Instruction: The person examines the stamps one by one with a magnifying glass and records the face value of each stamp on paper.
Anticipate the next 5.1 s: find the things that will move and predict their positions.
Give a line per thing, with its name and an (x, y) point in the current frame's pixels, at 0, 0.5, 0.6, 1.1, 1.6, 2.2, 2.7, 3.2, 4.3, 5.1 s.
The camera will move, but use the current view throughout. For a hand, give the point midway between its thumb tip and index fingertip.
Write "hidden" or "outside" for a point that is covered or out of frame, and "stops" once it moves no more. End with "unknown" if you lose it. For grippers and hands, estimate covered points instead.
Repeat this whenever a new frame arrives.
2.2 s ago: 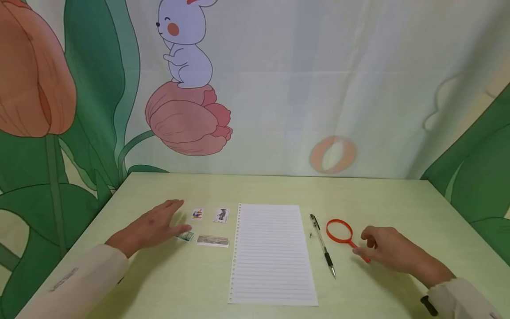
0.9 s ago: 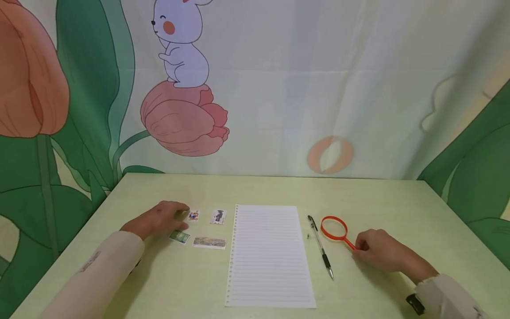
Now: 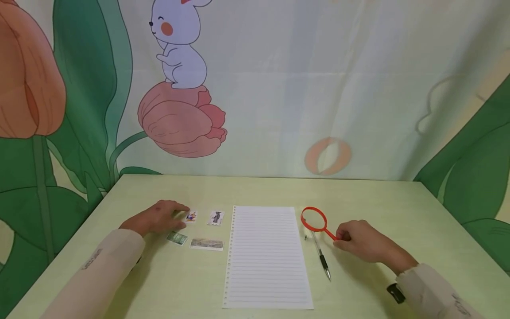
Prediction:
red magnifying glass: (320, 224) (301, 220) (296, 220) (279, 219) (263, 219) (243, 221) (229, 219) (216, 223) (206, 223) (202, 223)
right hand: (329, 239) (312, 234) (308, 233) (293, 231) (280, 229) (262, 228) (249, 227) (237, 228) (229, 228) (227, 227)

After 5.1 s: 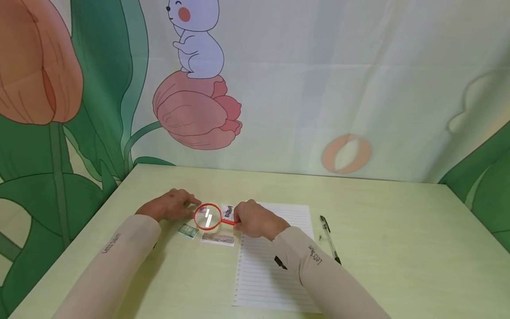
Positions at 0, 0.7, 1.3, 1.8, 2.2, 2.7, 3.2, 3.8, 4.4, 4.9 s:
red magnifying glass: (214, 218) (214, 217) (216, 223) (215, 224) (215, 223) (221, 224) (240, 221) (261, 223) (290, 223) (314, 224)
right hand: (239, 223) (239, 221) (242, 225) (242, 225) (242, 225) (247, 225) (264, 225) (282, 227) (309, 231) (329, 234)

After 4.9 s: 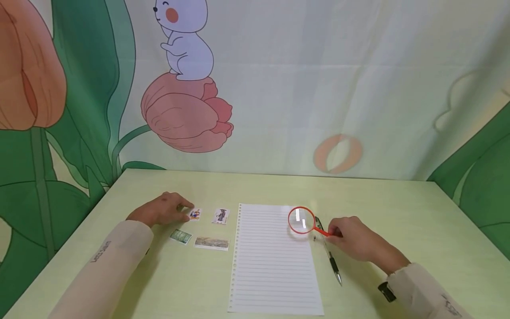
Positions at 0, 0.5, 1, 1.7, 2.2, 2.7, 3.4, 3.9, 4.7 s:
red magnifying glass: (308, 224) (321, 226) (335, 228) (351, 232) (357, 233) (358, 234) (355, 229) stops
black and clear pen: (329, 251) (329, 251) (329, 251) (329, 251) (329, 251) (329, 251) (329, 251) (328, 249) (316, 235)
right hand: (322, 234) (333, 238) (344, 240) (356, 246) (357, 252) (360, 254) (337, 251) (329, 259) (318, 245)

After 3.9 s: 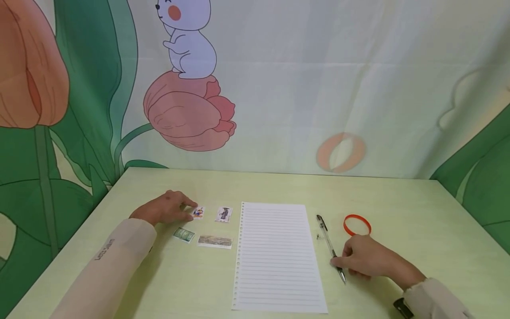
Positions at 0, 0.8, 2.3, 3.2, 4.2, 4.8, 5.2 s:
black and clear pen: (331, 248) (320, 235) (281, 184) (271, 187) (270, 190) stops
left hand: (200, 208) (200, 208) (244, 208) stops
right hand: (332, 258) (321, 244) (261, 201) (255, 202) stops

